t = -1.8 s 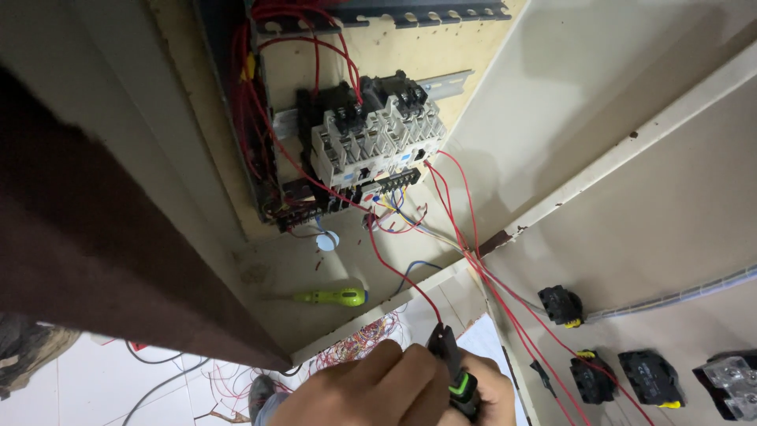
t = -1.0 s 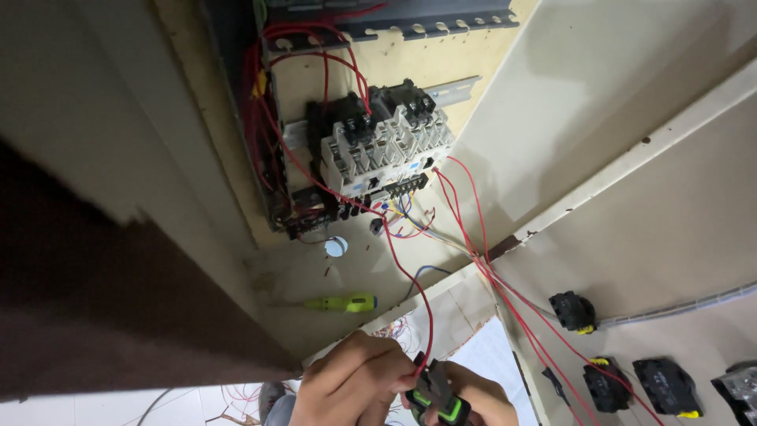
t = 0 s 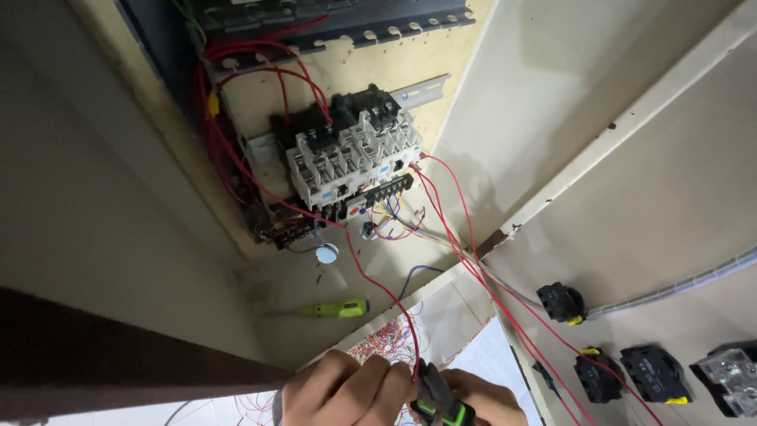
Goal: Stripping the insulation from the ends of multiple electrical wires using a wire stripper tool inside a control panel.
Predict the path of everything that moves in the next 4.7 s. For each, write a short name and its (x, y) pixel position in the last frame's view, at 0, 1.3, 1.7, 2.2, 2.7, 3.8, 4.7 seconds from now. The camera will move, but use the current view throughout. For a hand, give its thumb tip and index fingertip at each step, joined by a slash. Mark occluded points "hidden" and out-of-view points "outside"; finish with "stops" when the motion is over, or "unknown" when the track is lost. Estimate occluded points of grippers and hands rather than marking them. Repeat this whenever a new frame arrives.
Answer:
black and green pliers: (442, 409) (440, 406) (438, 406) (436, 408) (433, 397) (410, 369) (410, 367)
red insulated wire: (390, 296) (385, 296) (382, 293) (386, 291) (375, 283) (358, 278) (334, 291)
left hand: (374, 372)/(397, 385) (425, 368)/(402, 354) (417, 357)/(403, 355) (416, 359)/(403, 350) (389, 359)/(401, 336) (370, 333)/(375, 345) (365, 343)/(363, 350)
right hand: (440, 421)/(423, 398) (434, 414)/(435, 425) (423, 418)/(427, 424) (422, 412)/(414, 393) (423, 411)/(418, 411) (408, 377)/(403, 368) (406, 376)/(394, 364)

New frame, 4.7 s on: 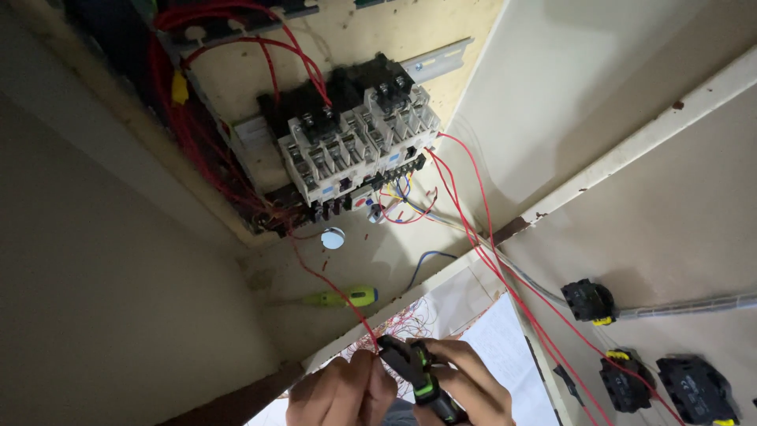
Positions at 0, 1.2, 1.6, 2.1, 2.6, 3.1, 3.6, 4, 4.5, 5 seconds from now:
black and green pliers: (423, 379) (444, 357) (448, 357) (442, 359) (421, 361) (439, 377) (435, 380) (440, 385) (450, 383) (473, 344)
red insulated wire: (339, 293) (356, 278) (364, 281) (349, 286) (324, 292) (344, 297) (354, 296) (356, 295) (344, 298) (355, 320)
left hand: (373, 353)/(372, 359) (386, 355)/(386, 339) (396, 356)/(393, 345) (386, 356)/(388, 347) (394, 372)/(389, 392) (366, 378)/(382, 365) (366, 383)/(389, 375) (378, 382)/(397, 370) (377, 390)/(383, 421) (387, 386)/(391, 377)
right hand: (420, 389)/(406, 375) (435, 355)/(449, 356) (436, 360)/(454, 356) (422, 356)/(454, 366) (410, 359)/(416, 342) (438, 389)/(443, 373) (435, 403)/(445, 382) (395, 385)/(420, 381) (442, 372)/(457, 390) (452, 360)/(469, 361)

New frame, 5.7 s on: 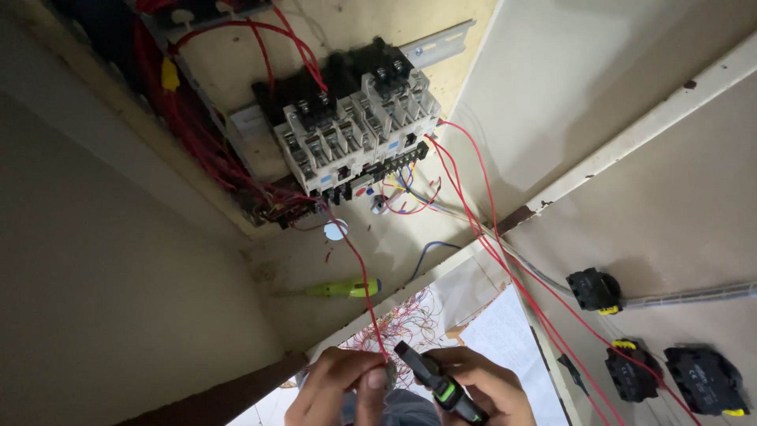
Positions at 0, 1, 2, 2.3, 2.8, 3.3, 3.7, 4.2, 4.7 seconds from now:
black and green pliers: (444, 388) (436, 389) (436, 390) (435, 388) (441, 386) (420, 384) (460, 335) (450, 385) (445, 380)
red insulated wire: (365, 288) (339, 290) (338, 291) (338, 291) (334, 290) (320, 296) (338, 297) (344, 292) (351, 283)
left hand: (378, 366)/(389, 360) (371, 366)/(382, 359) (371, 362)/(385, 360) (370, 364)/(385, 361) (377, 367)/(381, 352) (361, 356)/(361, 386) (384, 378)/(389, 391) (393, 368)/(394, 357) (375, 355)/(388, 321)
right hand: (436, 405)/(444, 385) (438, 404)/(424, 394) (438, 414)/(427, 394) (433, 412)/(429, 394) (435, 403)/(431, 402) (414, 383)/(416, 383) (438, 350)/(463, 359) (433, 403)/(438, 386) (457, 406)/(437, 388)

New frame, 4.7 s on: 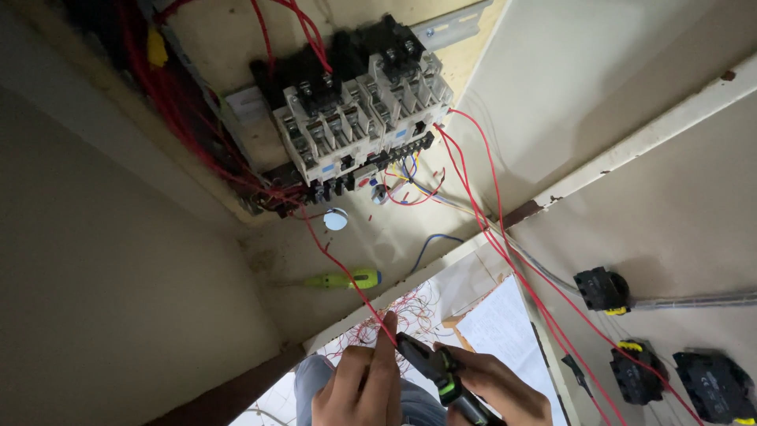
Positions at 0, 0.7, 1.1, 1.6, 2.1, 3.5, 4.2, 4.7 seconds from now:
black and green pliers: (446, 380) (440, 382) (439, 385) (440, 376) (435, 391) (431, 410) (430, 396) (428, 378)
red insulated wire: (351, 278) (349, 279) (347, 281) (350, 271) (369, 314) (349, 290) (343, 291) (359, 260)
left hand: (375, 354)/(389, 319) (370, 349)/(387, 315) (373, 349)/(390, 313) (392, 345)/(390, 326) (390, 353)/(386, 359) (377, 384)/(377, 357) (393, 416)/(374, 356) (353, 345)/(370, 337)
right hand: (458, 406)/(438, 388) (454, 418)/(430, 383) (450, 418)/(426, 387) (428, 387)/(424, 384) (436, 400)/(439, 417) outside/(415, 411) (427, 420)/(423, 416) (404, 393)/(411, 388)

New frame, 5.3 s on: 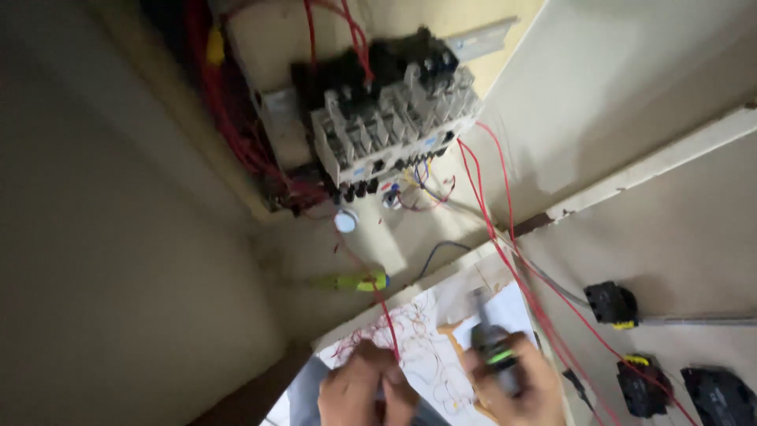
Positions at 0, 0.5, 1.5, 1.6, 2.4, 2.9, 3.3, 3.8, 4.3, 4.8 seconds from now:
black and green pliers: (497, 350) (452, 401) (447, 386) (447, 386) (452, 391) (452, 388) (452, 351) (450, 335) (407, 252) (407, 247)
red insulated wire: (376, 288) (371, 283) (364, 277) (364, 277) (369, 279) (377, 296) (357, 297) (370, 288) (350, 278) (323, 264)
left hand: (389, 376)/(398, 386) (388, 351)/(399, 350) (381, 347)/(394, 337) (387, 344)/(392, 334) (396, 350)/(397, 338) (400, 365)/(400, 367) (393, 369)/(396, 361) (384, 365)/(398, 354) (407, 375)/(411, 363) (392, 316)/(401, 295)
right hand: (476, 359)/(499, 367) (457, 391)/(432, 371) (456, 376)/(435, 359) (456, 376)/(433, 360) (453, 412)/(433, 395) (434, 416)/(447, 394) (441, 375)/(435, 362) (446, 354)/(440, 331) (419, 273)/(413, 255) (411, 307)/(414, 293)

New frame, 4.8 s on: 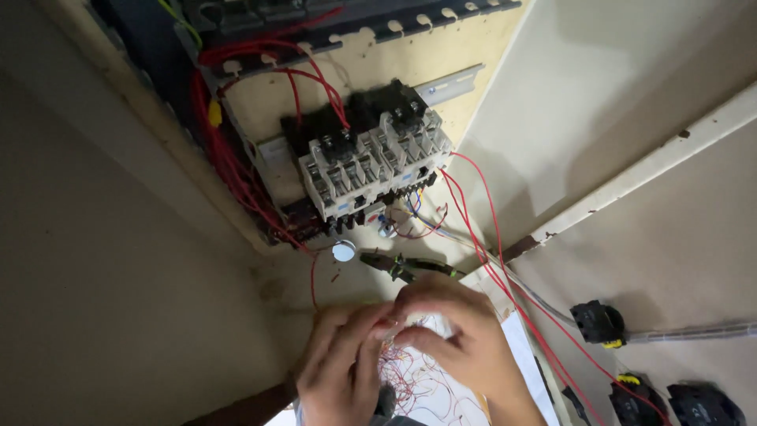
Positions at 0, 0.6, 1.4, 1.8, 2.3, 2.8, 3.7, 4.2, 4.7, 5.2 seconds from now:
red insulated wire: (315, 284) (298, 288) (299, 292) (307, 297) (297, 292) (299, 296) (327, 294) (337, 297) (340, 296) (317, 291)
left hand: (377, 330)/(386, 311) (369, 325)/(372, 321) (355, 327)/(376, 329) (360, 338)/(379, 346) (361, 321)/(371, 296) (355, 325)/(368, 312) (367, 353)/(386, 346) (373, 364)/(397, 361) (383, 360)/(403, 350) (367, 332)/(379, 318)
right hand: (397, 323)/(399, 310) (384, 307)/(389, 303) (387, 310)/(367, 304) (391, 310)/(378, 316) (383, 291)/(372, 286) (380, 291)/(370, 293) (393, 339)/(390, 336) (417, 359)/(402, 347) (399, 353)/(402, 343) (397, 310)/(395, 304)

